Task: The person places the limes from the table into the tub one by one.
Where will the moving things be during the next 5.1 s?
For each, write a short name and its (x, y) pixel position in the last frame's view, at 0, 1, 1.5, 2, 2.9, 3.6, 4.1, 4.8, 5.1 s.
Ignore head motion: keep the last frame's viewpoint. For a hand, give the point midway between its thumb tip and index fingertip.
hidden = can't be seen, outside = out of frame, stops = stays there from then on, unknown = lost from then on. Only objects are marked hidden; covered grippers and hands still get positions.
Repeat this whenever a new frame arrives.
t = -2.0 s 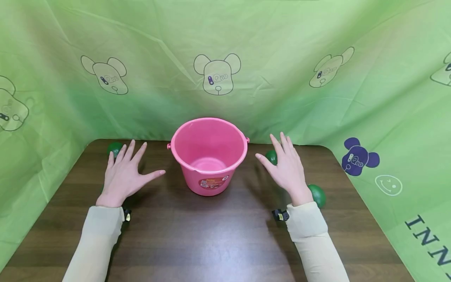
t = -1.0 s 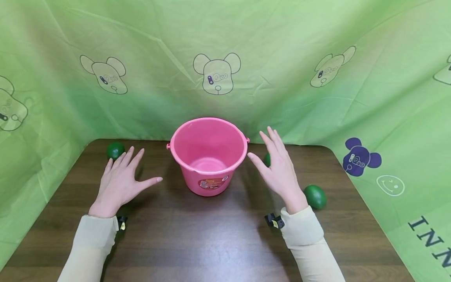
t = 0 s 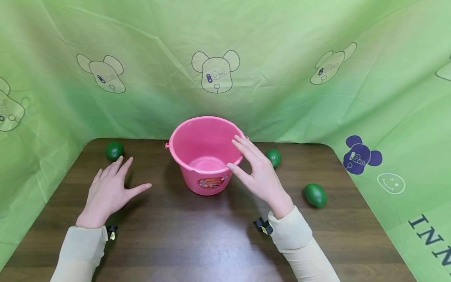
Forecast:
pink plastic bucket: (207, 154) (207, 154) (208, 156) (214, 163) (209, 183) stops
green lime: hidden (117, 184) (114, 184) (115, 180) (127, 150) (127, 152) (136, 154) (138, 153) (141, 154)
left hand: (152, 171) (138, 179) (129, 183) (130, 176) (143, 146) (145, 148) (152, 150) (152, 153) (157, 153)
right hand: (242, 153) (238, 169) (241, 174) (245, 185) (243, 213) (244, 180) (248, 181) stops

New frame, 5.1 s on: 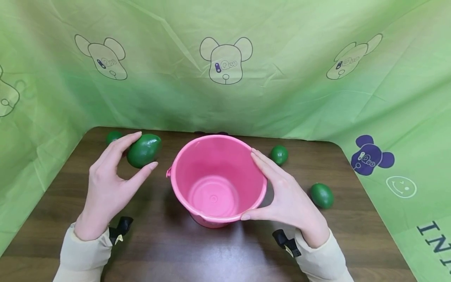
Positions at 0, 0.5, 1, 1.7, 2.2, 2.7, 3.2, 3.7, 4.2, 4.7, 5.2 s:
green lime: (144, 150) (153, 155) (168, 163) (182, 173) (186, 178) (193, 182) (194, 183) (212, 188) stops
left hand: (161, 150) (168, 155) (182, 163) (197, 175) (201, 179) (209, 185) (210, 187) (210, 185) (203, 179) (189, 163) (172, 147)

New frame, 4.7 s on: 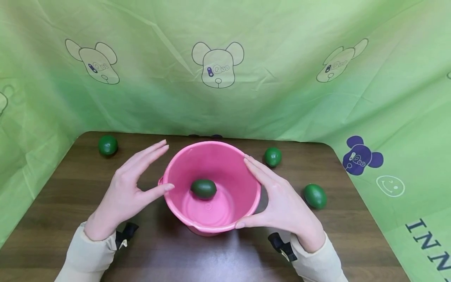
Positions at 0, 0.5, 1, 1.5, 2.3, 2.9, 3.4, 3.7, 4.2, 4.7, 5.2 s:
left hand: (182, 166) (165, 150) (157, 138) (151, 135) (134, 128) (131, 127) (125, 129) (127, 133) (128, 136) (126, 140) (126, 140)

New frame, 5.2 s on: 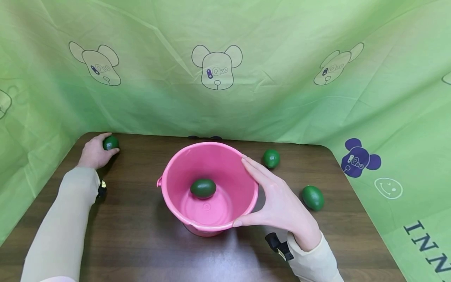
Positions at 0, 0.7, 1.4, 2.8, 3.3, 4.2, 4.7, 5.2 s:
green lime: (110, 143) (113, 143) (114, 136) (123, 126) (125, 123) (130, 120) (132, 120) (134, 121)
left hand: (126, 141) (128, 141) (130, 133) (141, 123) (144, 120) (148, 117) (149, 117) (152, 119)

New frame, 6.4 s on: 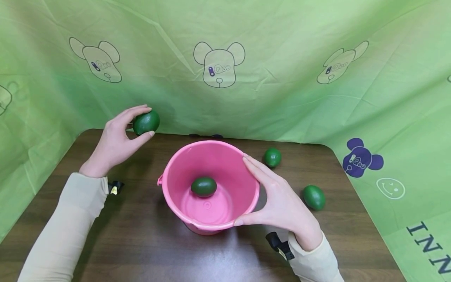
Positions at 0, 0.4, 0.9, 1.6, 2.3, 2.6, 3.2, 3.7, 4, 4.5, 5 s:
green lime: (146, 123) (149, 125) (152, 130) (154, 131) (160, 134) (164, 137) (168, 142) (172, 147) (175, 151) (178, 155) (182, 159)
left hand: (163, 121) (167, 125) (170, 130) (172, 132) (177, 136) (181, 139) (187, 146) (191, 151) (194, 154) (197, 158) (201, 162)

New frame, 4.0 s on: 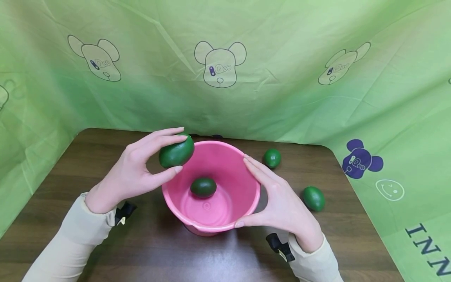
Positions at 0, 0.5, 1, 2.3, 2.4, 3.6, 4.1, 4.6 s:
green lime: (176, 152) (179, 156) (183, 161) (190, 175) (191, 175) (192, 184) (222, 201) (222, 201)
left hand: (195, 155) (198, 159) (202, 163) (210, 178) (210, 179) (212, 186) (212, 182) (208, 177)

